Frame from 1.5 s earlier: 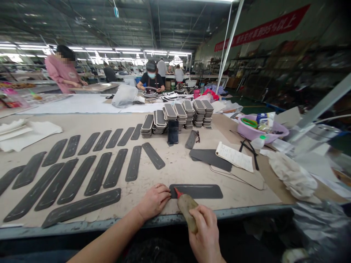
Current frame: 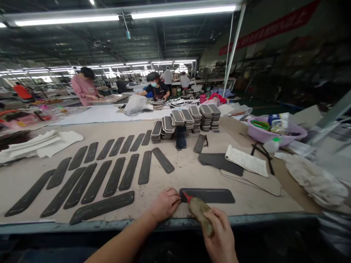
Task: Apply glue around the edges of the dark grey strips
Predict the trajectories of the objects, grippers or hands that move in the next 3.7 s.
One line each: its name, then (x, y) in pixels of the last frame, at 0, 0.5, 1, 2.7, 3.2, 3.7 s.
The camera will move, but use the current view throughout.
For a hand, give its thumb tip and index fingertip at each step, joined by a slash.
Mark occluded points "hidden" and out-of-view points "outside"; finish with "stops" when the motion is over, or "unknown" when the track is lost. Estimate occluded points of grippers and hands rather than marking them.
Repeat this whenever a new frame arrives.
glue squeeze bottle with red nozzle: (200, 212) (199, 219) (234, 224) (242, 222) (245, 217) (248, 212)
right hand: (208, 220)/(204, 214) (209, 231)/(205, 226) (241, 242)/(241, 231) (248, 232)/(247, 224) unknown

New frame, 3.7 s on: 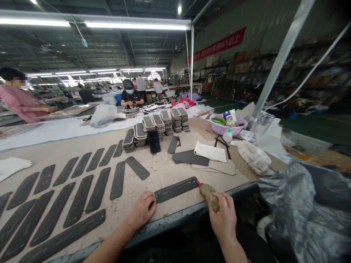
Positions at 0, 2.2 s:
glue squeeze bottle with red nozzle: (209, 195) (214, 203)
dark grey rounded strip: (176, 189) (141, 200)
left hand: (154, 201)/(157, 203) (117, 208)/(112, 214)
right hand: (211, 200)/(214, 195) (219, 208)/(224, 204)

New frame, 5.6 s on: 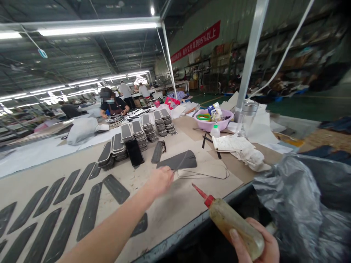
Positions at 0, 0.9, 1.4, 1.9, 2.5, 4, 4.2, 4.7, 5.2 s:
glue squeeze bottle with red nozzle: (231, 223) (183, 238) (177, 243) (176, 240) (178, 241) (177, 246) (176, 247) (194, 249) (218, 229)
dark grey rounded strip: (180, 161) (179, 208) stops
left hand: (174, 176)/(172, 180) (154, 244)/(162, 236) (154, 245)/(161, 234) (154, 244)/(161, 234) (154, 243)/(161, 233) (155, 239)/(161, 236) stops
right hand: (232, 230)/(247, 224) (190, 248)/(190, 242) (187, 253)/(183, 245) (188, 248)/(179, 244) (190, 252)/(182, 246) (188, 255)/(182, 246) (188, 256)/(180, 247) (199, 257)/(197, 245) (221, 235)/(224, 227)

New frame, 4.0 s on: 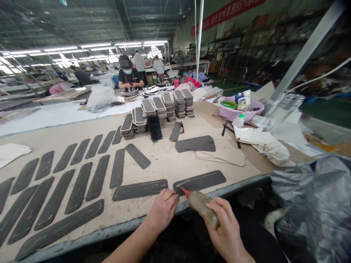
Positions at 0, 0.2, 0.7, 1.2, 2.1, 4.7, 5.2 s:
glue squeeze bottle with red nozzle: (201, 206) (200, 207) (216, 211) (241, 201) (227, 204) hidden hidden
dark grey rounded strip: (200, 181) (200, 181) (200, 181) (200, 181) (200, 181) (202, 125) (202, 126)
left hand: (177, 199)/(182, 198) (177, 199)/(181, 198) (177, 198)/(180, 197) (177, 198)/(180, 197) (177, 196)/(181, 196) (195, 126)/(194, 128) (196, 134)/(192, 135)
right hand: (210, 214)/(207, 207) (209, 215)/(204, 207) (221, 217)/(220, 209) (243, 206)/(247, 201) (232, 208)/(233, 201) unknown

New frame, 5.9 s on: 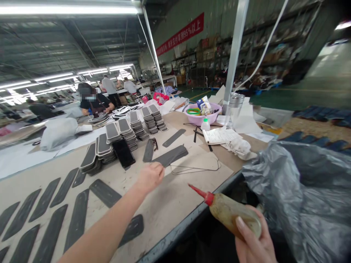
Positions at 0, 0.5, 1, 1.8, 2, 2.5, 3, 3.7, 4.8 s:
glue squeeze bottle with red nozzle: (230, 212) (208, 223) (177, 245) (207, 222) (214, 215) (184, 244) (180, 256) (220, 227) (205, 232)
dark grey rounded strip: (173, 157) (178, 212) (173, 213) stops
left hand: (164, 169)/(163, 173) (163, 240)/(167, 230) (153, 250)/(161, 238) (154, 249)/(162, 237) (153, 249)/(163, 238) (152, 248)/(161, 237) (153, 246)/(161, 237) (153, 245)/(160, 236) (155, 238)/(160, 234)
right hand: (239, 217)/(245, 207) (212, 230)/(220, 216) (183, 252)/(183, 243) (211, 229)/(211, 220) (219, 220)/(220, 213) (192, 250)/(192, 240) outside/(184, 254) (221, 232)/(227, 224) (210, 239)/(214, 229)

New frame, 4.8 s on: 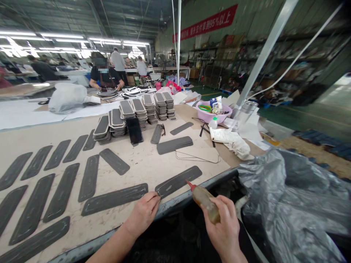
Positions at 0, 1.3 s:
glue squeeze bottle with red nozzle: (204, 201) (218, 190)
right hand: (207, 206)/(211, 200) (219, 191)/(224, 188)

